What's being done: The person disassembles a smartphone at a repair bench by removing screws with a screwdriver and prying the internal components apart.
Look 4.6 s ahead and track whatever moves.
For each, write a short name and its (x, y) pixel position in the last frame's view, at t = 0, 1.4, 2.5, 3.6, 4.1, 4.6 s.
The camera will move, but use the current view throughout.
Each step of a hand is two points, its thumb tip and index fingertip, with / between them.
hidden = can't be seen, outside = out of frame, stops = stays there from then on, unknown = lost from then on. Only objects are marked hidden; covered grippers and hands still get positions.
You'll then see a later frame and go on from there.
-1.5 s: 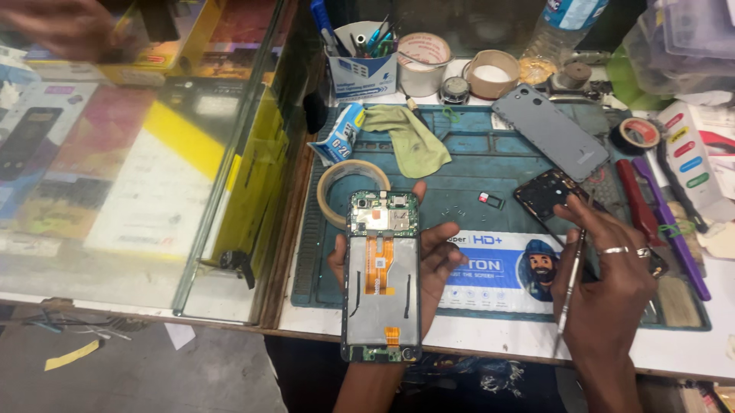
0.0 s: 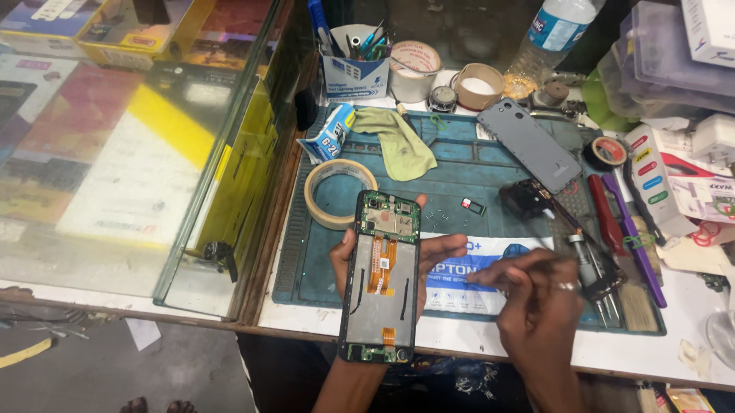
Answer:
opened smartphone body with screen: (381, 278) (385, 277) (376, 280) (401, 275) (423, 264) (448, 296)
thin metal pry tool: (540, 271) (549, 258) (497, 238) (612, 229) (594, 288) (575, 325)
left hand: (352, 229)/(425, 199) (355, 230)/(426, 197) (342, 232)/(427, 203) (372, 237)/(406, 203) (431, 238)/(417, 224) (481, 285)/(461, 251)
right hand: (523, 266)/(525, 261) (498, 262)/(506, 257) (493, 259)/(507, 243) (579, 261)/(547, 267) (575, 265)/(556, 267) (522, 277)/(524, 256)

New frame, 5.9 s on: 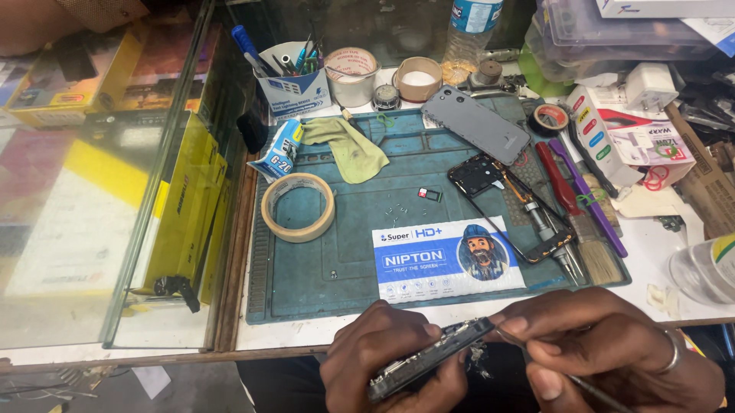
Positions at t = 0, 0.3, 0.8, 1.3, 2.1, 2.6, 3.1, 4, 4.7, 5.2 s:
opened smartphone body with screen: (431, 358) (428, 355) (420, 350) (418, 348) (422, 339) (432, 346) (419, 344) (405, 352) (406, 340) (403, 351)
thin metal pry tool: (568, 376) (566, 373) (549, 367) (538, 353) (581, 319) (582, 298) (577, 346) (522, 374) (523, 358) (570, 349)
left hand: (461, 338)/(422, 328) (461, 338)/(421, 325) (466, 332)/(414, 327) (450, 321)/(367, 318) (450, 344)/(418, 339) (469, 365)/(441, 326) (464, 343)/(410, 301) (452, 343)/(391, 306) (449, 329)/(399, 325) (449, 349)/(390, 337)
right hand: (533, 347)/(547, 353) (530, 345)/(542, 352) (515, 347)/(528, 344) (494, 323)/(508, 328) (500, 324)/(516, 330) (510, 330)/(521, 326) (494, 345)/(504, 342) (494, 368)/(481, 347) (487, 348)/(491, 343) (485, 343)/(509, 350)

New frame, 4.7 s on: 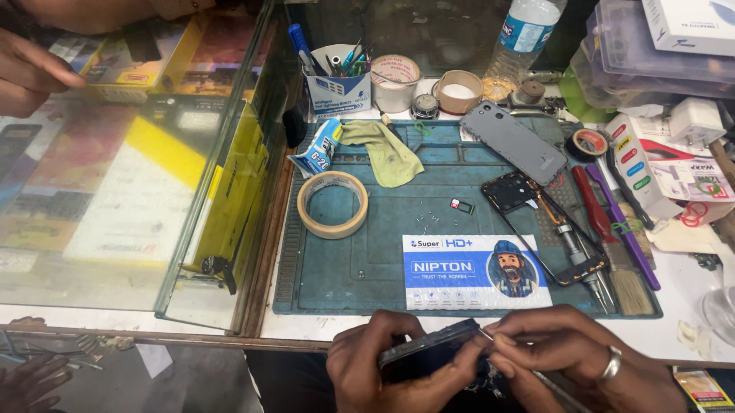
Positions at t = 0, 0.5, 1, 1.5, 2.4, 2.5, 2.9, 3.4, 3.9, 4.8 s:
opened smartphone body with screen: (428, 349) (424, 360) (426, 362) (420, 355) (401, 347) (400, 348) (410, 345) (403, 342) (404, 338) (416, 358)
thin metal pry tool: (546, 381) (597, 378) (594, 381) (531, 397) (504, 393) (504, 393) (497, 389) (518, 376) (530, 367) (496, 390)
left hand: (473, 343)/(422, 333) (472, 362)/(413, 343) (473, 373)/(423, 339) (477, 360)/(408, 324) (468, 345)/(358, 290) (465, 344)/(361, 287) (475, 344)/(371, 288) (466, 343)/(380, 319) (467, 338)/(381, 318) (472, 360)/(358, 338)
right hand: (508, 366)/(514, 362) (507, 361)/(532, 371) (492, 375)/(510, 374) (482, 379)/(493, 373) (478, 365)/(465, 349) (473, 366)/(455, 346) (478, 355)/(488, 341) (480, 354)/(491, 360) (471, 337)/(482, 342) (479, 364)/(465, 337)

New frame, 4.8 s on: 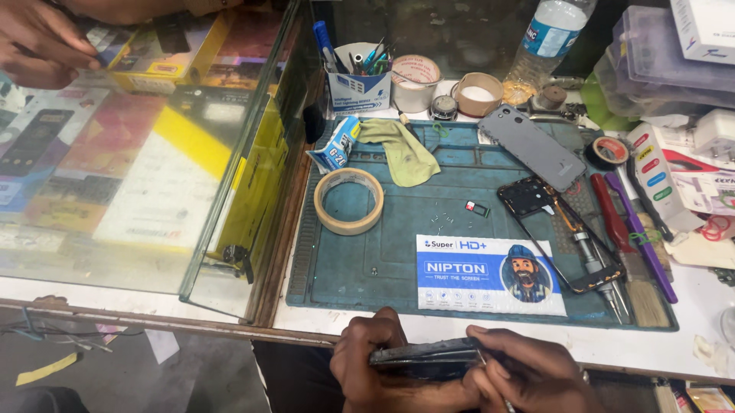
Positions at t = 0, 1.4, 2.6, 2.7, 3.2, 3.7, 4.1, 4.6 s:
opened smartphone body with screen: (425, 358) (434, 365) (431, 381) (431, 381) (411, 343) (392, 333) (386, 306) (360, 311)
thin metal pry tool: (503, 396) (600, 388) (581, 407) (582, 402) (567, 399) (471, 399) (468, 392) (455, 392)
left hand: (484, 363)/(370, 334) (479, 388)/(407, 335) (450, 350)/(407, 281) (450, 352)/(407, 279) (453, 343)/(390, 269) (421, 313)/(378, 261) (425, 298)/(374, 252) (391, 300)/(337, 250)
right hand: (486, 368)/(473, 340) (506, 382)/(509, 383) (497, 409)/(525, 404) (497, 403)/(526, 401) (484, 375)/(496, 374) (431, 374)/(457, 382) (424, 355)/(453, 370) (413, 368)/(434, 372)

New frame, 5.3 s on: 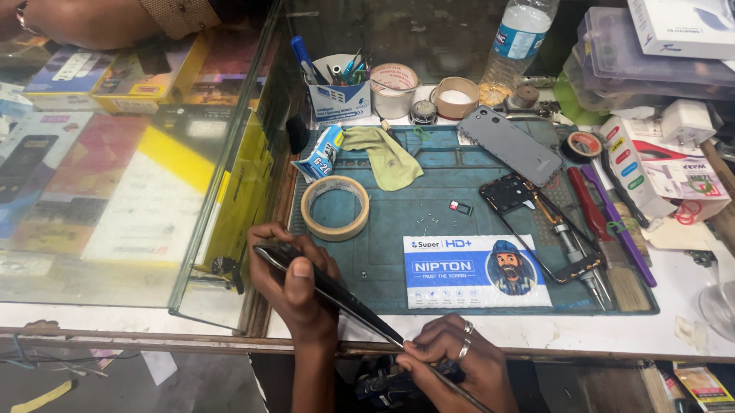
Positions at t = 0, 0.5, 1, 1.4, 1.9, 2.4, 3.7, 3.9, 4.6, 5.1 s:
opened smartphone body with screen: (331, 294) (332, 290) (331, 294) (353, 304) (439, 334) (454, 335) (478, 348) (477, 351) (490, 380) (503, 355)
thin metal pry tool: (451, 384) (441, 387) (444, 391) (483, 374) (514, 390) (528, 386) (617, 372) (621, 353) (588, 386) (622, 386)
left hand: (302, 255)/(287, 236) (294, 248)/(290, 233) (293, 253)/(282, 238) (386, 299)/(325, 267) (486, 347)/(401, 293) (504, 365)/(419, 303) (515, 385)/(453, 317) (507, 393)/(465, 301) (494, 348)/(490, 325) (537, 383)/(524, 283)
right hand: (402, 356)/(423, 360) (391, 351)/(413, 359) (398, 361)/(415, 364) (453, 364)/(473, 355) (476, 364)/(509, 372) (494, 362)/(536, 378) (509, 365)/(560, 363) (508, 355)/(560, 353) (521, 400)/(558, 405) (523, 359)/(551, 363)

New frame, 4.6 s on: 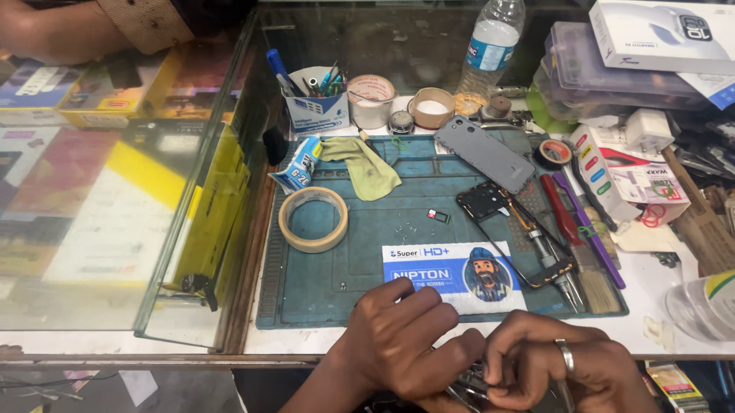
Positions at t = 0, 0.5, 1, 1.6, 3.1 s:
opened smartphone body with screen: (469, 388) (481, 363) (467, 357) (463, 352) (410, 362)
thin metal pry tool: (563, 390) (596, 388) (573, 378) (589, 380) (481, 407)
left hand: (471, 356)/(467, 333) (512, 389)/(497, 291) (496, 347)/(480, 282) (499, 392)/(469, 273) (386, 364)/(389, 347)
right hand: (500, 407)/(535, 410) (502, 364)/(529, 368) (487, 350)/(516, 362) (482, 338)/(511, 357) (472, 403)/(467, 382)

